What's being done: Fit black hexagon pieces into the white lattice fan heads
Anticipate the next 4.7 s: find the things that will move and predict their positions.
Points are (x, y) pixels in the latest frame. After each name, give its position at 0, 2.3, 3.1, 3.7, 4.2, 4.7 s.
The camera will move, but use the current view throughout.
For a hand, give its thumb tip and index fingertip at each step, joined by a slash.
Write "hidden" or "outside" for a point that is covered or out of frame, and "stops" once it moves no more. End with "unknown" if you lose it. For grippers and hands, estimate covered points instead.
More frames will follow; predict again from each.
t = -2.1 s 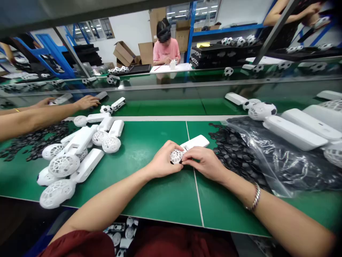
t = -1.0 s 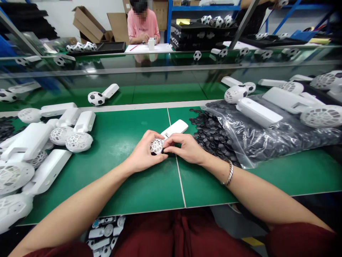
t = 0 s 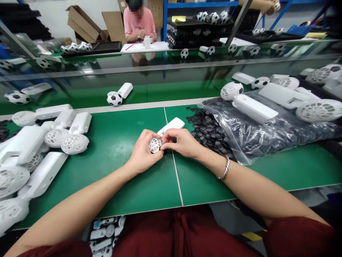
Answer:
white soccer-ball handheld fan: (164, 136) (191, 91) stops
white soccer-ball handheld fan: (37, 114) (109, 120) (141, 151) (152, 145) stops
small black hexagon piece: hidden hidden hidden (175, 131) (161, 148) (163, 150)
left hand: (161, 151)/(161, 142) (103, 123)/(103, 121) (144, 161)/(150, 147) (151, 148)/(158, 129) (164, 153)/(161, 133) (163, 150)/(160, 133)
right hand: (160, 149)/(164, 146) (185, 130)/(184, 128) (179, 135)/(176, 133) (178, 131)/(176, 132) (164, 151)/(165, 151) (168, 139)/(167, 133)

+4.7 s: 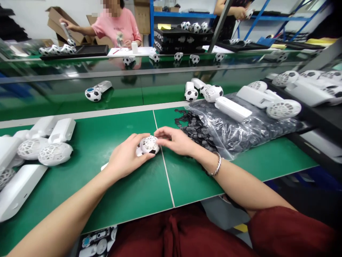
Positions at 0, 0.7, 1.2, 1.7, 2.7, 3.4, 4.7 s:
white soccer-ball handheld fan: (140, 149) (137, 149) (136, 146) (137, 145) (146, 142) (142, 139) (148, 139)
small black hexagon piece: (153, 151) (147, 152) (141, 153) (141, 153) (140, 152) hidden hidden
left hand: (152, 151)/(149, 135) (142, 150)/(149, 133) (155, 158)/(151, 135) (156, 154)/(151, 136) (155, 157)/(156, 137) (149, 159)/(153, 139) (148, 156)/(151, 138)
right hand: (157, 140)/(156, 134) (168, 132)/(165, 129) (155, 153)/(151, 156) (155, 151)/(155, 152) (178, 129)/(177, 128) (158, 151)/(156, 152) (165, 140)/(164, 137)

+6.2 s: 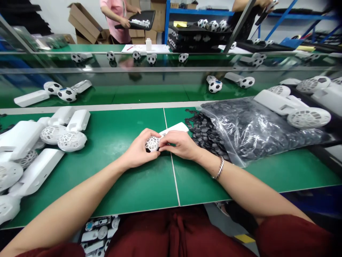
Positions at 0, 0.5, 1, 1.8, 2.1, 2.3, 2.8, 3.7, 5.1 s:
white soccer-ball handheld fan: (160, 139) (164, 140) (142, 91) (265, 84) stops
white soccer-ball handheld fan: (75, 132) (75, 132) (75, 132) (126, 140) (142, 141) (151, 142) (153, 141) (153, 140) (149, 135)
left hand: (158, 151)/(161, 139) (158, 153)/(162, 142) (150, 99)/(145, 87) (139, 155)/(139, 133) (150, 157)/(159, 134) (165, 148)/(158, 127) (167, 150)/(164, 127) (169, 147)/(165, 131) (166, 144)/(161, 127)
right hand: (160, 149)/(161, 149) (159, 147)/(163, 141) (187, 130)/(188, 123) (193, 129)/(190, 128) (192, 130)/(192, 129) (187, 128)/(185, 127) (167, 145)/(166, 146) (166, 145)/(164, 132) (168, 140)/(167, 140)

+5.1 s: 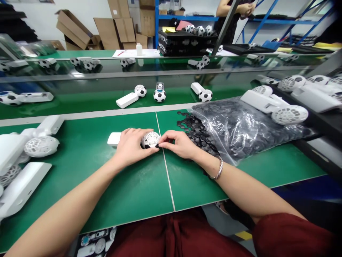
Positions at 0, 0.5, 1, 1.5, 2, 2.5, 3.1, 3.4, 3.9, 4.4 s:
white soccer-ball handheld fan: (141, 140) (143, 140) (149, 138) (147, 137) (146, 138) (152, 136) (148, 136) (151, 142) (150, 141) (149, 140)
left hand: (158, 148)/(153, 132) (159, 147)/(155, 132) (156, 154)/(159, 136) (152, 154)/(160, 141) (155, 155)/(159, 142) (156, 151)/(160, 143) (158, 154)/(154, 138) (145, 159)/(157, 144) (154, 156)/(156, 144) (153, 152)/(155, 144)
right hand: (160, 145)/(159, 145) (161, 141)/(164, 139) (176, 133)/(177, 134) (164, 146)/(162, 145) (160, 148)/(159, 147) (158, 141)/(163, 138) (172, 132)/(169, 131) (163, 148)/(159, 147) (156, 150)/(155, 149) (153, 150)/(155, 147)

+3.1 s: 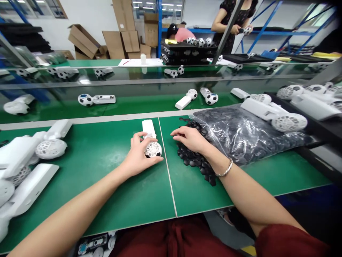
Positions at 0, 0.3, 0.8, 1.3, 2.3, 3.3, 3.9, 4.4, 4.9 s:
white soccer-ball handheld fan: (152, 141) (155, 147) (154, 145) (153, 144) (157, 92) (175, 98) stops
white soccer-ball handheld fan: (10, 171) (10, 171) (10, 171) (10, 171) (10, 171) outside (147, 145) (135, 139) (141, 141)
left hand: (160, 158)/(156, 142) (148, 162)/(160, 148) (156, 160)/(158, 149) (156, 156)/(158, 149) (163, 101)/(164, 95) (13, 175)/outside (158, 154)/(156, 133) (133, 128)/(131, 130) (135, 116)/(134, 121)
right hand: (174, 137)/(171, 136) (165, 153)/(161, 151) (159, 154)/(158, 153) (156, 154)/(158, 152) (187, 138)/(185, 138) (176, 138)/(175, 139) (175, 139)/(171, 139) (173, 138)/(171, 138) (171, 138)/(170, 136)

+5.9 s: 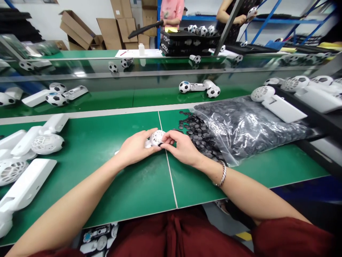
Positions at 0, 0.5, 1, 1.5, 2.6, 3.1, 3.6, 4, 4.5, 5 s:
white soccer-ball handheld fan: (148, 143) (148, 143) (148, 142) (147, 141) (144, 141) (143, 142) (142, 139) (142, 138) (146, 137) (147, 136)
small black hexagon piece: (160, 145) (160, 145) (160, 144) (159, 143) (152, 146) (150, 148) (146, 146) (145, 145) (146, 146) hidden
left hand: (161, 147)/(157, 130) (159, 147)/(156, 129) (161, 146)/(156, 129) (159, 145)/(155, 128) (146, 144)/(156, 130) (143, 144)/(156, 132) (146, 148)/(155, 132) (159, 149)/(155, 132) (157, 151)/(157, 131) (154, 154)/(158, 138)
right hand: (162, 145)/(163, 143) (161, 146)/(164, 139) (162, 144)/(164, 143) (161, 143)/(164, 144) (171, 132)/(171, 131) (167, 136)/(167, 134) (162, 146)/(162, 147) (157, 146)/(161, 146) (174, 131)/(174, 131) (173, 134)/(169, 134)

